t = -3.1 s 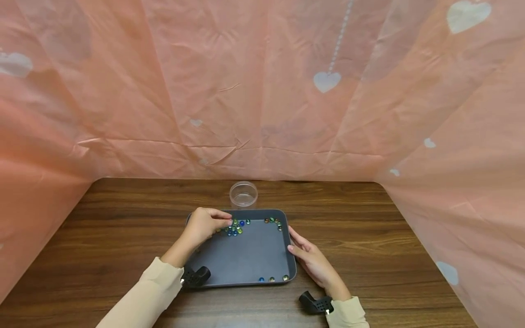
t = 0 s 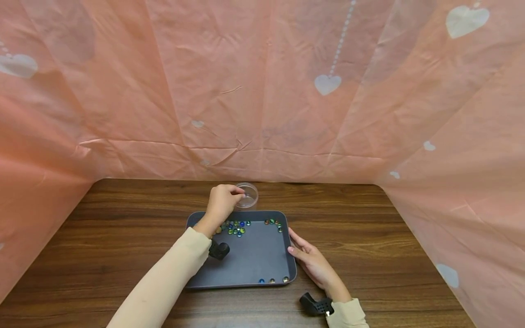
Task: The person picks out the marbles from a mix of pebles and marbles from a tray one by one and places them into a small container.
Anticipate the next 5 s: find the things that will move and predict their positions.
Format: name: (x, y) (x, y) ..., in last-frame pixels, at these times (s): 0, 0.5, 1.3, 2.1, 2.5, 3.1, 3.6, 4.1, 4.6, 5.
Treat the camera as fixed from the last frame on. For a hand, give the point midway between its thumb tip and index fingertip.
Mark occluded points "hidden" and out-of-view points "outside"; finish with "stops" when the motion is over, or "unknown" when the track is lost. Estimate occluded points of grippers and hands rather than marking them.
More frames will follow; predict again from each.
green glass marble: (231, 231) (231, 231) (231, 231) (231, 231) (231, 231) (232, 228) (235, 216) (236, 201) (243, 193) (243, 196)
left hand: (250, 195) (251, 198) (237, 208) (234, 226) (236, 229) (238, 230) (239, 214) (239, 200) (249, 193) (249, 196)

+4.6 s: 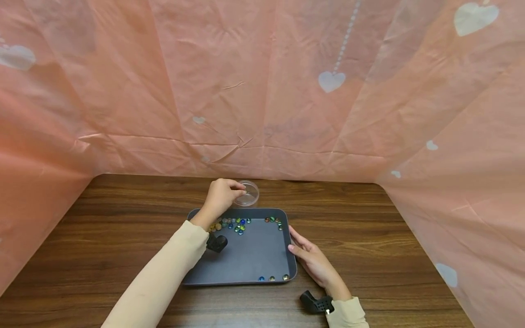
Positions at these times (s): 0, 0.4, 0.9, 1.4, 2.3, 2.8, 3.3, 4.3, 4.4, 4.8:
teal blue glass marble: (240, 232) (240, 232) (240, 232) (240, 232) (242, 231) (244, 231) (241, 213) (244, 192) (244, 193) hidden
left hand: (250, 191) (250, 194) (246, 195) (247, 216) (248, 230) (250, 232) (245, 212) (250, 190) stops

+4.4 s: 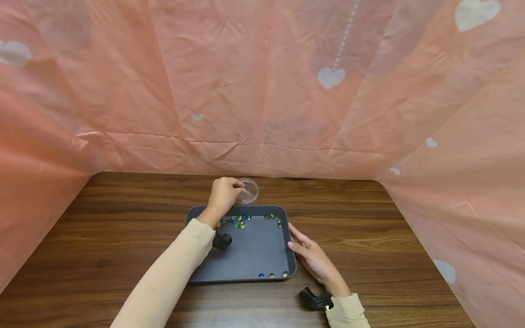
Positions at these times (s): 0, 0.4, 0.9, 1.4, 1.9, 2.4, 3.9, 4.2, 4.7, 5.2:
green swirl glass marble: (243, 226) (243, 226) (243, 226) (243, 226) (243, 226) (243, 226) (245, 193) (244, 193) (249, 194) (253, 195)
left hand: (250, 189) (250, 191) (244, 200) (241, 217) (244, 225) (244, 221) (251, 192) (250, 191) (243, 202) (241, 216)

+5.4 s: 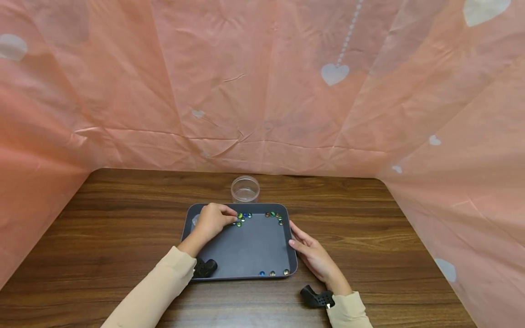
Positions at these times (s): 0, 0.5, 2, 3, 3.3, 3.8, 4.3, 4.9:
dark blue glass marble: (234, 224) (236, 223) (240, 189) (242, 189) (243, 189) (243, 189) hidden hidden
yellow-green glass marble: (239, 224) (239, 224) (239, 224) (239, 224) (239, 224) (241, 223) (242, 218) (238, 194)
left hand: (242, 217) (243, 221) (243, 187) (246, 202) (246, 212) (246, 223) (246, 219) (240, 193)

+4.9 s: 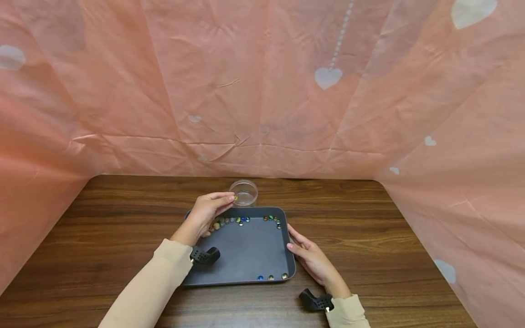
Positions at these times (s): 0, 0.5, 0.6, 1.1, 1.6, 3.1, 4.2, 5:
yellow-green glass marble: (235, 198) (239, 190) (240, 191) (243, 194) (248, 193) hidden hidden hidden
clear dark glass marble: (241, 224) (241, 224) (241, 224) (241, 224) (241, 224) (242, 208) (241, 193) hidden
left hand: (238, 196) (243, 188) (245, 190) (245, 195) (246, 215) (245, 206) (247, 192) (244, 206)

